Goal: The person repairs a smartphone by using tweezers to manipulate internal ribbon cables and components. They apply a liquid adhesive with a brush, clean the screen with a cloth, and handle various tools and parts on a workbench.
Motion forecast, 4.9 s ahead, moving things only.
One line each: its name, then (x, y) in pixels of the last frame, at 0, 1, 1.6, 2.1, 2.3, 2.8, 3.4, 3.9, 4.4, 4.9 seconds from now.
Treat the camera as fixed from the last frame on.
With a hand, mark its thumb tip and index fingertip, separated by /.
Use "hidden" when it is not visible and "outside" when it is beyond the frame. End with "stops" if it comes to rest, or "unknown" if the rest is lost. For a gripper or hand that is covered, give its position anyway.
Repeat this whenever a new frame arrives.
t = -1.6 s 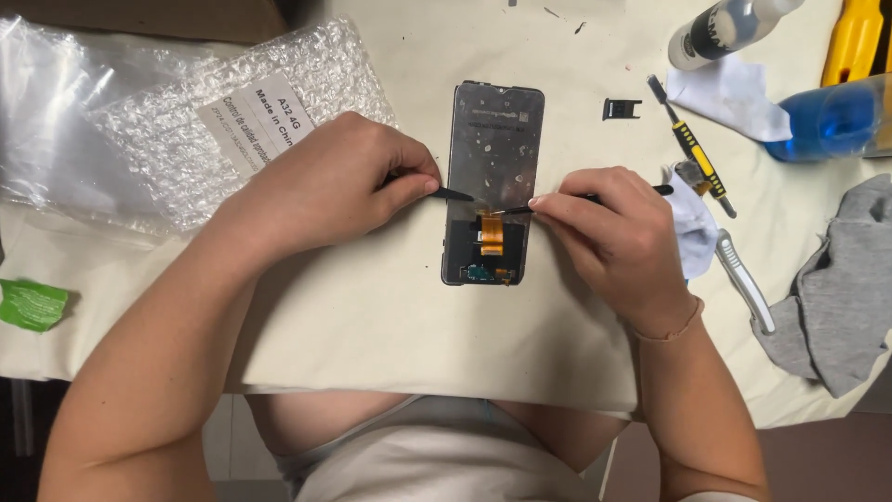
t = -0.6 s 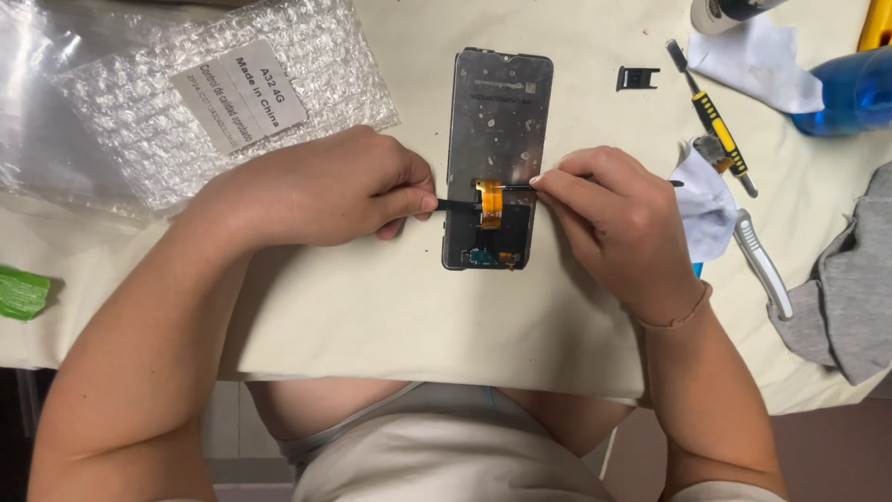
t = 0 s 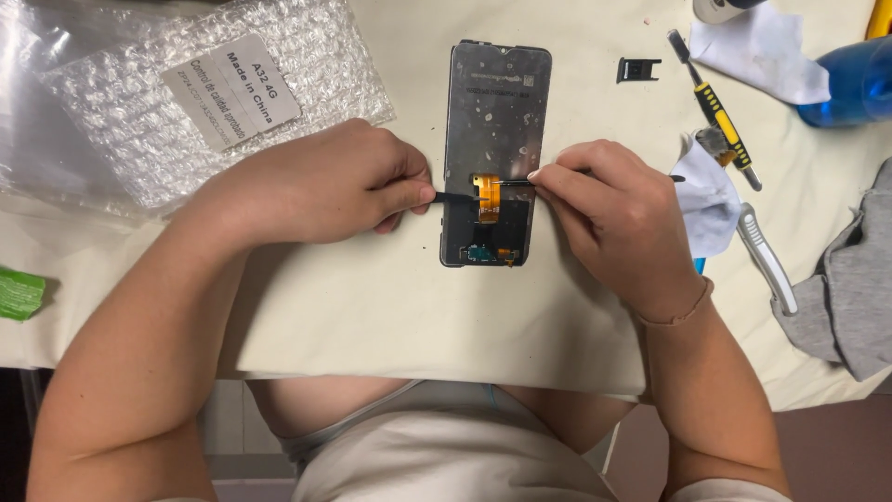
black tweezers with silver tips: (571, 179) (560, 223) (562, 228) (561, 226) (561, 227) (561, 227) (565, 228) (560, 227) stops
left hand: (429, 191)/(400, 224) (436, 202)/(389, 228) (435, 206)/(370, 236) stops
right hand: (546, 177)/(538, 177) (558, 224)/(522, 221) (557, 228)/(526, 230) (559, 225)/(521, 227) (565, 223)/(521, 228) (560, 223)/(521, 227) (559, 226)/(524, 230) (560, 221)/(519, 228) (552, 225)/(514, 230) (550, 224)/(514, 230)

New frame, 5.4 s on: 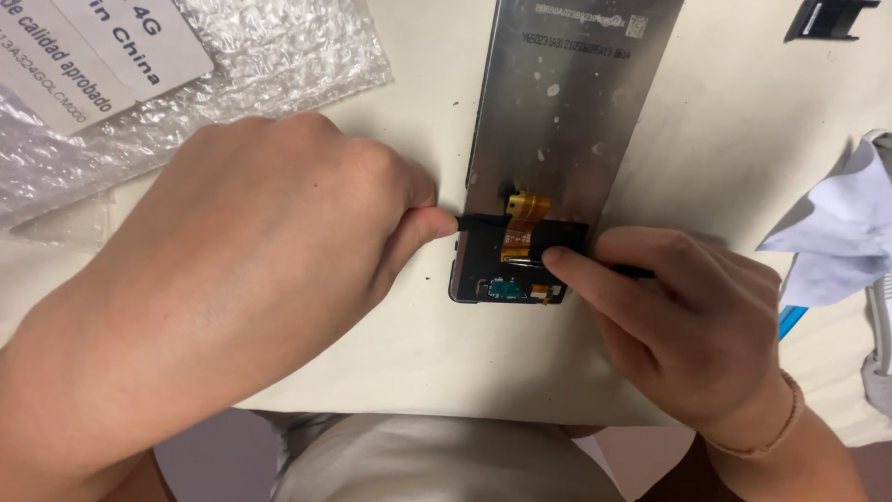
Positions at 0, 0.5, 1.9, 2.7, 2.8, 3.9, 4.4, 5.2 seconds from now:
black tweezers: (468, 222) (469, 221) (429, 232) (478, 133) (477, 134) (456, 267) (458, 272) (472, 252)
black tweezers with silver tips: (619, 269) (628, 270) (677, 274) (655, 279) (655, 277) (647, 281) (647, 284) (656, 268)
orange and black ribbon cable: (523, 226) (523, 223) (534, 248) (542, 158) (540, 157) (545, 224) stops
left hand: (441, 216)/(334, 267) (440, 216)/(329, 271) (387, 229)/(291, 261) (442, 124)/(369, 164) (439, 125)/(368, 168) (429, 270)/(346, 306) (429, 274)/(348, 318) (437, 256)/(389, 272)
right hand: (622, 256)/(557, 263) (635, 260)/(569, 259) (636, 270)/(613, 259) (622, 275)/(589, 281) (624, 272)/(588, 277) (630, 275)/(590, 287) (631, 276)/(587, 287) (634, 255)/(594, 270)

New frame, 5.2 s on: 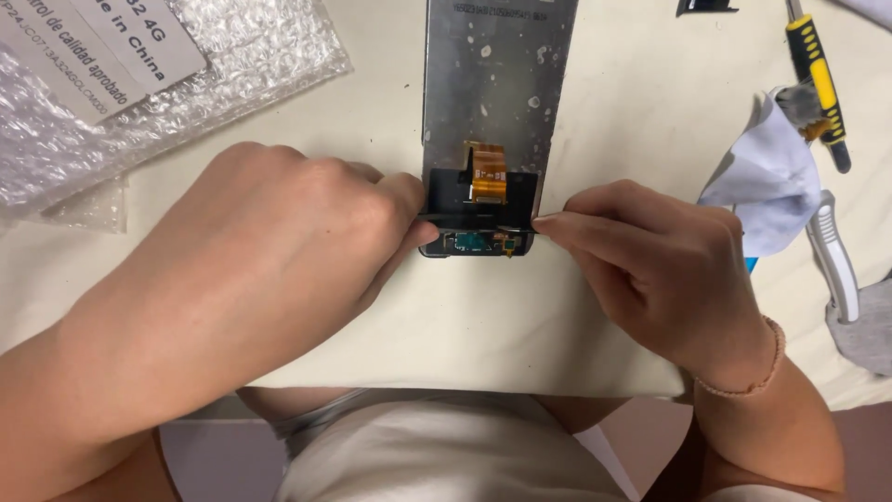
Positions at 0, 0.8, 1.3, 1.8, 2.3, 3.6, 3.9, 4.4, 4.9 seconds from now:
left hand: (406, 224)/(366, 242) (425, 210)/(394, 235) stops

